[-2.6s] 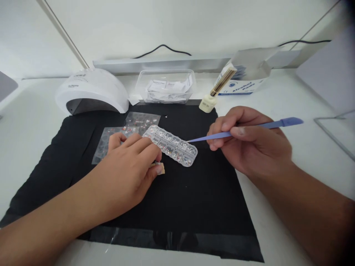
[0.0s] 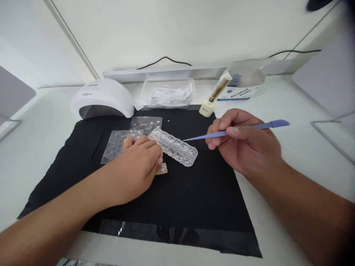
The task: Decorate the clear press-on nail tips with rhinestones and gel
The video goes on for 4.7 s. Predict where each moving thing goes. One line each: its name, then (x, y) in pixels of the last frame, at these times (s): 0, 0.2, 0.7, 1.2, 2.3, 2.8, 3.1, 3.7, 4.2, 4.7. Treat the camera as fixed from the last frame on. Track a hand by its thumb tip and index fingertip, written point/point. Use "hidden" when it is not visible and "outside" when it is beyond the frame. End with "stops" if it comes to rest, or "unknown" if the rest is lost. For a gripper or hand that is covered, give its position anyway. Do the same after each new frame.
left hand: (160, 156)/(155, 168) (158, 156)/(154, 168) (157, 153)/(154, 166) (146, 157)/(146, 155) (163, 169)/(159, 171) (162, 169)/(158, 175) stops
right hand: (225, 126)/(224, 129) (225, 126)/(224, 129) (227, 126)/(224, 128) (224, 129)/(222, 132) (215, 133)/(218, 131) (213, 131)/(219, 131) stops

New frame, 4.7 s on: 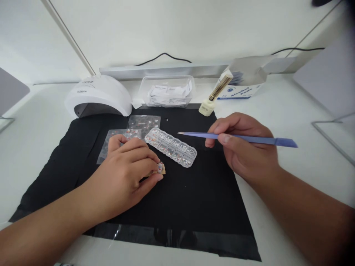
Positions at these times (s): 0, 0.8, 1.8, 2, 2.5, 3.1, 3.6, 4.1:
blue tweezers: (239, 138) (238, 138) (239, 138) (239, 139) (238, 139) (237, 139) (225, 135) (222, 144)
left hand: (160, 170)/(157, 176) (153, 173)/(151, 170) (148, 170)/(145, 169) (149, 172)/(148, 164) (145, 173)/(148, 164) (131, 158)/(139, 166) (117, 155)/(128, 151) (105, 130)/(109, 128)
right hand: (213, 133)/(219, 134) (213, 133)/(217, 135) (213, 135)/(218, 134) (212, 135)/(217, 135) (211, 135)/(215, 135) (211, 133)/(217, 131) (207, 132)/(207, 129) (205, 140)/(201, 139)

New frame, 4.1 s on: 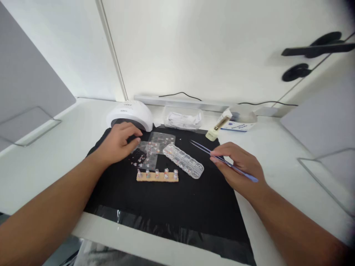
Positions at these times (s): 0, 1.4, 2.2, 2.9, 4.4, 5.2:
blue tweezers: (225, 162) (202, 159) stops
cream gel polish bottle: (211, 135) (211, 135) (211, 135) (211, 135) (179, 144) (146, 152)
gold polish cap with brush: (221, 123) (221, 123) (221, 123) (221, 123) (192, 122) (158, 135)
left hand: (138, 140)/(140, 138) (141, 146)/(144, 144) (143, 147)/(145, 147) (138, 146)/(146, 138) (143, 147)/(150, 142) (149, 160)/(153, 154)
right hand: (213, 158)/(210, 156) (201, 157)/(194, 156) (206, 156)/(197, 151) (218, 135)/(230, 124) (179, 144)/(179, 141) (147, 163)/(151, 152)

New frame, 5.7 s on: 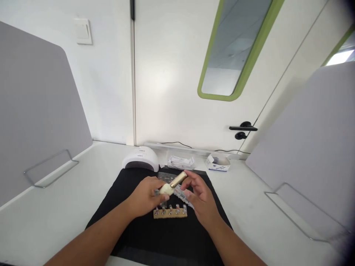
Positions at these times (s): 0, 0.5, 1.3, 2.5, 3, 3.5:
cream gel polish bottle: (166, 191) (169, 198) (161, 185) (148, 178) stops
gold polish cap with brush: (178, 180) (185, 192) (169, 173) (149, 168) stops
left hand: (170, 195)/(165, 195) (171, 206)/(168, 200) (162, 188)/(160, 188) (111, 159)/(108, 156) unknown
right hand: (183, 187)/(183, 172) (184, 191)/(180, 190) (186, 183)/(183, 170) (189, 189)/(183, 183) unknown

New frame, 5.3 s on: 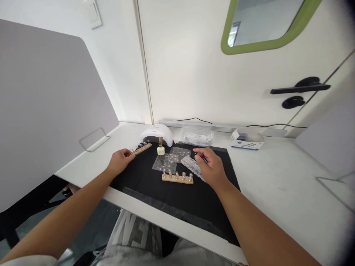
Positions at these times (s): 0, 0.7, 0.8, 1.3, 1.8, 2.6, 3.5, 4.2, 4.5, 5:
cream gel polish bottle: (161, 151) (161, 151) (161, 151) (161, 151) (161, 151) (160, 150) (177, 162) (176, 166) (169, 152) (170, 154)
gold polish cap with brush: (161, 141) (161, 141) (161, 141) (161, 141) (161, 141) (160, 141) (186, 152) (208, 150) (198, 158) (196, 160)
tan holder strip with nail tips: (142, 149) (151, 140) (152, 140) (152, 140) (152, 140) hidden hidden hidden hidden hidden
left hand: (133, 155)/(131, 153) (148, 146)/(145, 143) (149, 146)/(146, 143) (148, 133)/(146, 129) (162, 129)/(162, 125) (160, 148)/(160, 143) (180, 167)/(177, 166) (178, 170)/(175, 169) (172, 156)/(168, 158) (172, 158)/(167, 160)
right hand: (196, 155)/(192, 151) (195, 156)/(189, 152) (194, 156)/(189, 153) (194, 157)/(189, 154) (193, 157)/(188, 155) (193, 156)/(188, 156) (188, 161)/(186, 152) (209, 148)/(205, 154) (194, 161)/(198, 163) (192, 163)/(196, 165)

